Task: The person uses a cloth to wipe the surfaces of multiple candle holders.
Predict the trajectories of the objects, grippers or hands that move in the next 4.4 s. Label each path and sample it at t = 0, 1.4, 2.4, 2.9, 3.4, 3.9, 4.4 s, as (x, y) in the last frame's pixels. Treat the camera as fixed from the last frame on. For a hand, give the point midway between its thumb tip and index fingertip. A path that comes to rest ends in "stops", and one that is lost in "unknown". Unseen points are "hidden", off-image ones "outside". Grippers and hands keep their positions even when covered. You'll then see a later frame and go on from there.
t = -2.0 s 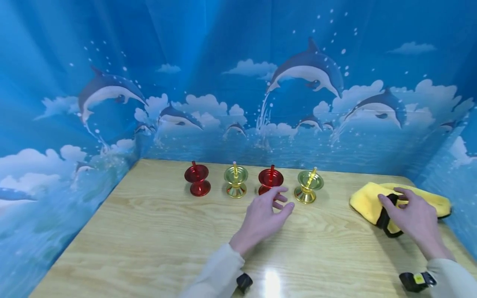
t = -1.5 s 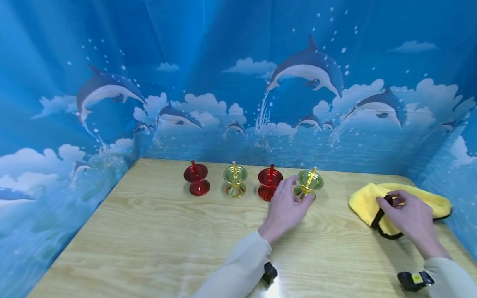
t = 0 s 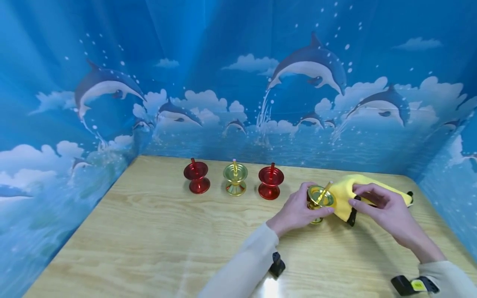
gold candle holder: (318, 204) (295, 206) (289, 206) (286, 207) (283, 210) (279, 209) (277, 209)
yellow and black cloth: (361, 194) (317, 193) (313, 192) (309, 193) (308, 199) (305, 198) (300, 202)
left hand: (324, 197) (306, 204) (299, 209) (295, 206) (292, 209) (290, 209) (285, 206)
right hand: (352, 200) (303, 200) (298, 204) (296, 203) (303, 204) (289, 208) (297, 200)

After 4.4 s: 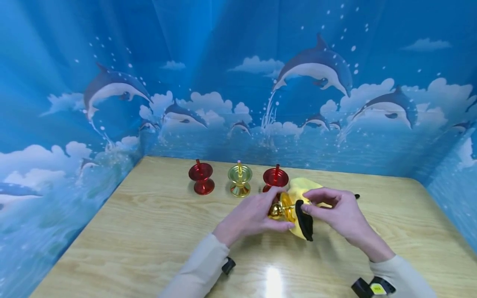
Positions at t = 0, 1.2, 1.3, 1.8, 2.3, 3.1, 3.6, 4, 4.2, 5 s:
yellow and black cloth: (306, 204) (311, 213) (311, 215) (312, 215) (307, 213) (324, 205) (318, 210) (328, 191) (328, 187) (310, 206)
left hand: (290, 208) (296, 215) (298, 217) (301, 220) (294, 207) (286, 205) (288, 204) (285, 204) (289, 209) (292, 210)
right hand: (302, 202) (300, 203) (300, 203) (301, 202) (302, 202) (326, 190) (298, 191) (334, 161) (333, 167) (298, 209)

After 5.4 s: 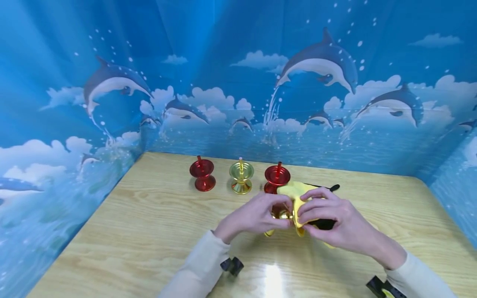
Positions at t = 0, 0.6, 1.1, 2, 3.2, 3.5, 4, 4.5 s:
gold candle holder: (285, 214) (290, 208) (275, 190) (295, 190) (292, 189) (292, 189) (291, 195) (296, 208)
yellow and black cloth: (306, 204) (314, 216) (326, 198) (315, 212) (312, 209) (312, 214) (339, 202) (340, 184)
left hand: (293, 221) (294, 210) (283, 193) (293, 194) (288, 193) (287, 189) (282, 188) (288, 199)
right hand: (300, 226) (305, 199) (338, 178) (313, 196) (307, 194) (309, 200) (352, 173) (353, 158)

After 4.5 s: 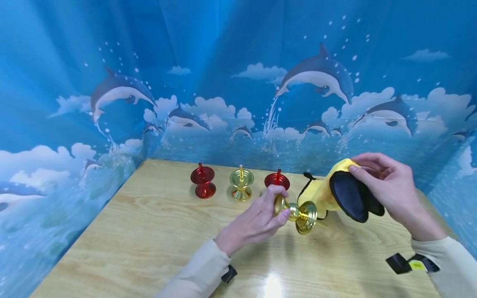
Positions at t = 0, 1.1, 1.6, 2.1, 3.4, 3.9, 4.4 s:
gold candle holder: (295, 213) (297, 222) (298, 223) (292, 215) (292, 207) (287, 208) (291, 215)
yellow and black cloth: (338, 190) (318, 219) (321, 222) (313, 215) (309, 203) (305, 202) (315, 203)
left hand: (287, 204) (293, 217) (292, 216) (288, 206) (289, 199) (281, 197) (283, 206)
right hand: (350, 164) (303, 214) (304, 215) (300, 218) (303, 209) (297, 215) (315, 194)

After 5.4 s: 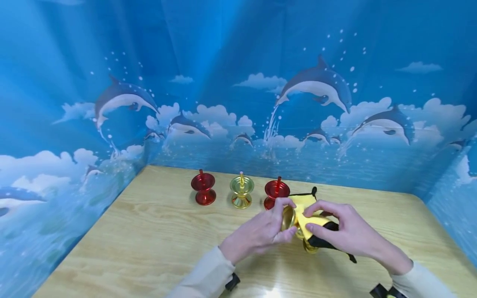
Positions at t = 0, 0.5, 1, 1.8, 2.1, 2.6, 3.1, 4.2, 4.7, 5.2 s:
gold candle holder: (294, 222) (292, 222) (293, 224) (285, 210) (286, 211) (284, 217) (281, 213) (279, 214) (280, 213) (278, 217)
yellow and black cloth: (312, 221) (311, 224) (313, 225) (301, 215) (301, 216) (302, 219) (297, 214) (296, 216) (298, 215) (303, 221)
left hand: (295, 218) (295, 219) (298, 223) (289, 207) (291, 209) (289, 216) (285, 208) (285, 214) stops
right hand: (305, 222) (306, 226) (301, 227) (294, 221) (294, 222) (293, 225) (293, 223) (292, 225) (294, 223) (290, 219)

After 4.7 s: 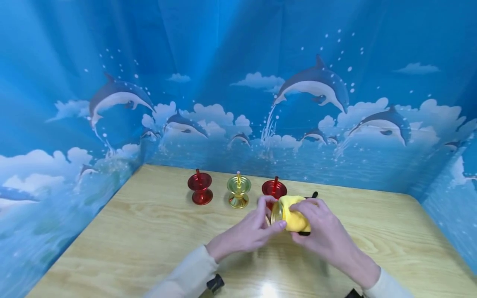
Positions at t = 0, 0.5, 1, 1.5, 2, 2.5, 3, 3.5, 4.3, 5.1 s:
gold candle holder: (277, 214) (275, 218) (275, 219) (275, 219) (272, 217) (277, 215) (274, 199) (279, 194) (287, 197) (280, 194)
yellow and black cloth: (295, 215) (300, 221) (300, 221) (298, 221) (296, 221) (321, 212) (317, 212) (303, 220) (300, 221) (305, 223)
left hand: (281, 212) (279, 213) (279, 216) (280, 215) (278, 214) (266, 204) (257, 194) (262, 192) (272, 196) (264, 192)
right hand: (291, 223) (287, 219) (287, 215) (285, 218) (283, 221) (323, 190) (328, 198) (294, 223) (287, 219) (315, 206)

